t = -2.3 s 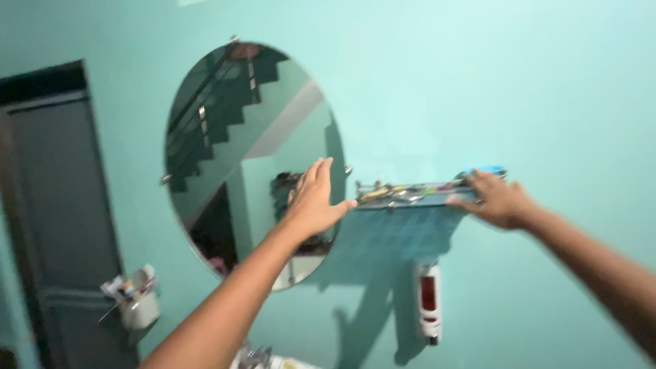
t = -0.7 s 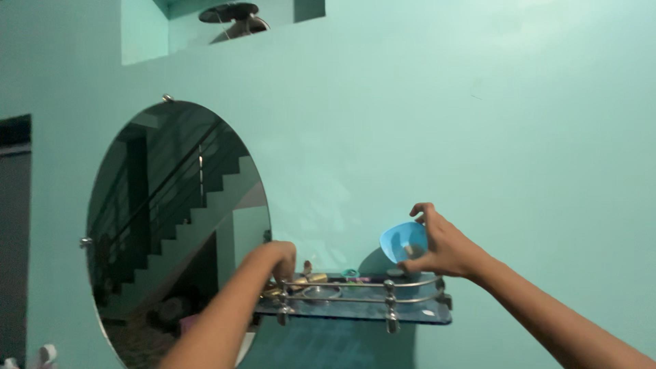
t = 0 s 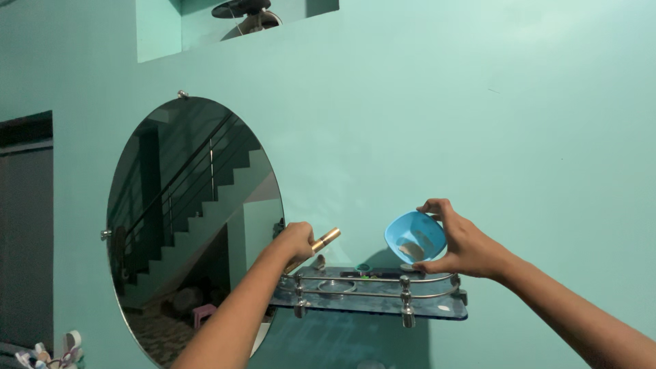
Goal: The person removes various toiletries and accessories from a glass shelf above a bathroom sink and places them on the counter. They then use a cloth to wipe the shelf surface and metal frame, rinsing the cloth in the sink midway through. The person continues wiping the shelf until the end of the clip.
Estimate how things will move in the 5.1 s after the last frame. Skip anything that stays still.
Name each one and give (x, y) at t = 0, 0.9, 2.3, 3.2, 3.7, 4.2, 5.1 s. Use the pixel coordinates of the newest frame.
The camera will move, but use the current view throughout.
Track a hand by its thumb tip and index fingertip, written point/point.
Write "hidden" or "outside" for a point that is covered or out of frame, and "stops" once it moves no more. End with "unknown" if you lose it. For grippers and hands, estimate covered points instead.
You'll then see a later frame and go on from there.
small blue plastic bowl: (415, 238) (477, 237) (407, 231) outside hidden hidden hidden
gold cosmetic tube: (316, 247) (413, 240) (311, 208) outside hidden hidden hidden
small round pink cosmetic pot: (408, 268) (411, 265) (331, 208) outside hidden hidden hidden
left hand: (308, 253)/(310, 245) (413, 265)/(401, 258) (321, 206)/(345, 202) outside unknown
right hand: (415, 272)/(421, 207) (472, 237)/(505, 205) (399, 240)/(427, 193) outside unknown

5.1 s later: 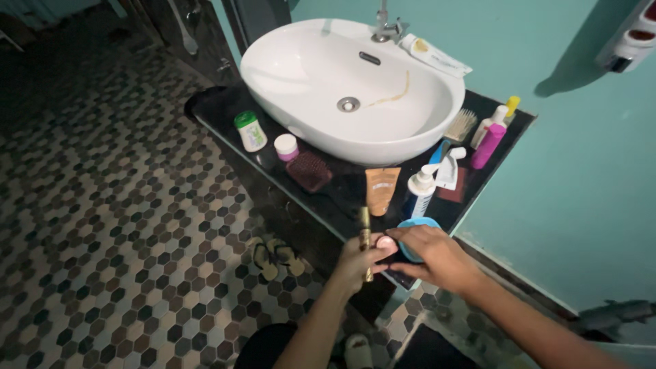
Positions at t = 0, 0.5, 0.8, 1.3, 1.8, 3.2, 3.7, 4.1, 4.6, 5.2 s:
gold cosmetic tube: (366, 244) (347, 245) (356, 220) (384, 221) (387, 223) hidden hidden hidden hidden hidden
small round pink cosmetic pot: (385, 245) (381, 225) stops
left hand: (389, 248)/(389, 239) (362, 241)/(357, 243) (362, 229)/(359, 222) (390, 231)/(380, 217) (370, 230)/(368, 211) outside outside outside outside outside
right hand: (396, 269)/(391, 234) (380, 226)/(384, 213) (407, 236)/(408, 221) (438, 225)/(435, 213) (456, 219)/(457, 202) unknown

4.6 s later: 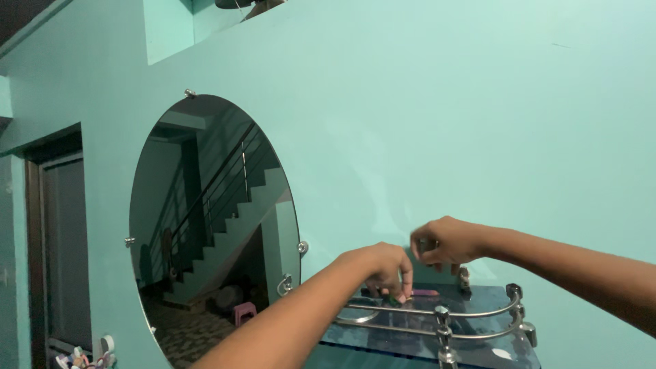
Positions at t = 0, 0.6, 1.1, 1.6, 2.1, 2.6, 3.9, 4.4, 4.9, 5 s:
pink and black makeup pencil: (415, 293) (423, 274) (429, 258) (424, 257) (410, 254) (384, 219) hidden hidden outside outside
silver metal bangle: (356, 314) (356, 314) (356, 314) (356, 314) (352, 310) (331, 263) hidden hidden outside outside
small green rubber band: hidden hidden hidden (357, 294) (352, 300) (345, 307) hidden hidden hidden hidden
left hand: (398, 302)/(403, 295) (401, 298)/(404, 288) (402, 299)/(392, 290) (356, 288)/(357, 285) (354, 305)/(338, 291) (313, 249)/(310, 239) unknown
right hand: (425, 261)/(423, 258) (426, 283)/(433, 279) (443, 264)/(450, 258) (446, 264)/(449, 258) (432, 260)/(437, 258) (406, 232)/(416, 228) outside outside outside outside

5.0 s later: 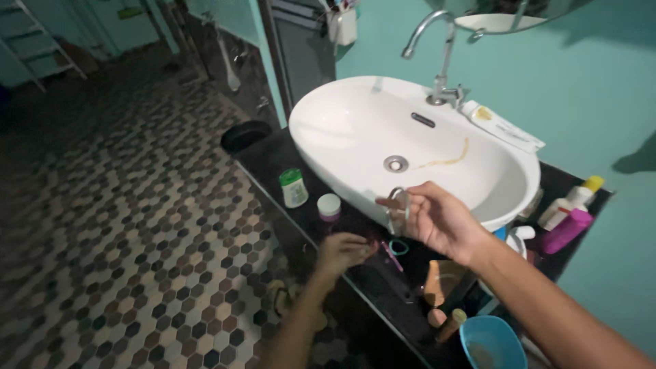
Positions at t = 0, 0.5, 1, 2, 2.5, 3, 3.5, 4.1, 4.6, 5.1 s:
silver metal bangle: (399, 211) (512, 181) hidden hidden hidden hidden hidden hidden hidden hidden
left hand: (363, 250)/(364, 242) (483, 149)/(456, 127) outside/(651, 132) outside outside outside outside outside outside outside
right hand: (410, 194)/(391, 204) (512, 145)/(495, 112) outside outside unknown

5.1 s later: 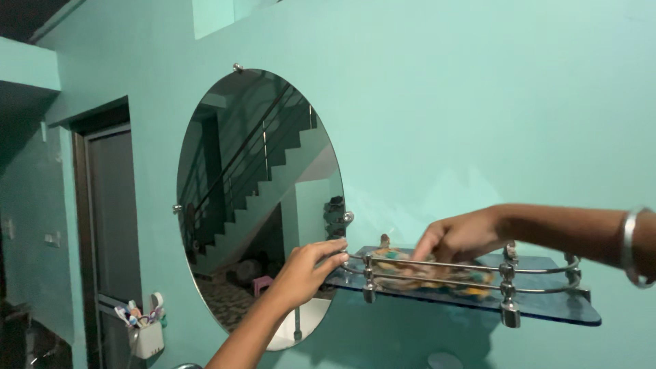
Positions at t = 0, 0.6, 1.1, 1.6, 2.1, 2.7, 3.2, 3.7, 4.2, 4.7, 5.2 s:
multicolored patterned cloth: (425, 275) (412, 251) (395, 245) (387, 245) (389, 246) (505, 202) (443, 268) (506, 262) (496, 267) (490, 278) (443, 243)
right hand: (440, 272)/(414, 281) (411, 261)/(377, 244) (394, 252)/(353, 247) (380, 256)/(353, 246) (395, 252)/(356, 254) (467, 195)/(463, 197) (427, 265)/(402, 246) (479, 256)/(472, 260) (491, 266)/(462, 264) (496, 273)/(462, 281) (432, 230)/(413, 225)

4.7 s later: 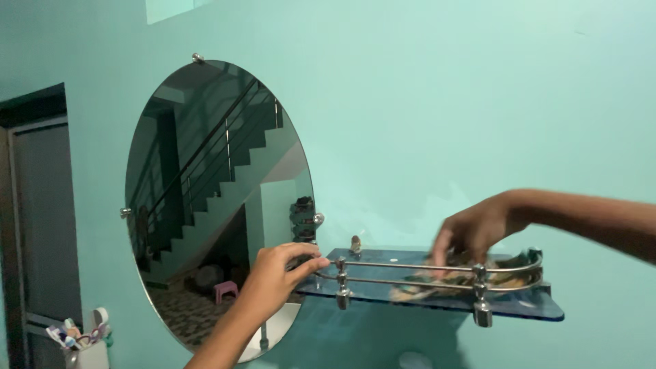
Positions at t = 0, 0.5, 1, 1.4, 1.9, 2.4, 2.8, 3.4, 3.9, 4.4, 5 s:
multicolored patterned cloth: (466, 279) (421, 246) (459, 299) (390, 311) (411, 322) (403, 326) (340, 304) (349, 315) (344, 329) (352, 337) (403, 316)
left hand: (327, 264)/(317, 259) (329, 263)/(315, 258) (324, 267)/(312, 261) (326, 266)/(313, 259) (325, 266)/(312, 261) (320, 268)/(311, 266) (297, 238)/(313, 256) (303, 236)/(311, 260) (309, 236)/(311, 257) (320, 265)/(314, 259) (323, 265)/(315, 267)
right hand: (472, 274)/(439, 283) (411, 233)/(390, 228) (467, 347)/(439, 298) (358, 334)/(353, 290) (352, 320)/(352, 285) (351, 318)/(347, 292) (300, 337)/(292, 295) (298, 304)/(306, 285) (285, 311)/(293, 288) (296, 309)/(298, 298) (405, 344)/(391, 315)

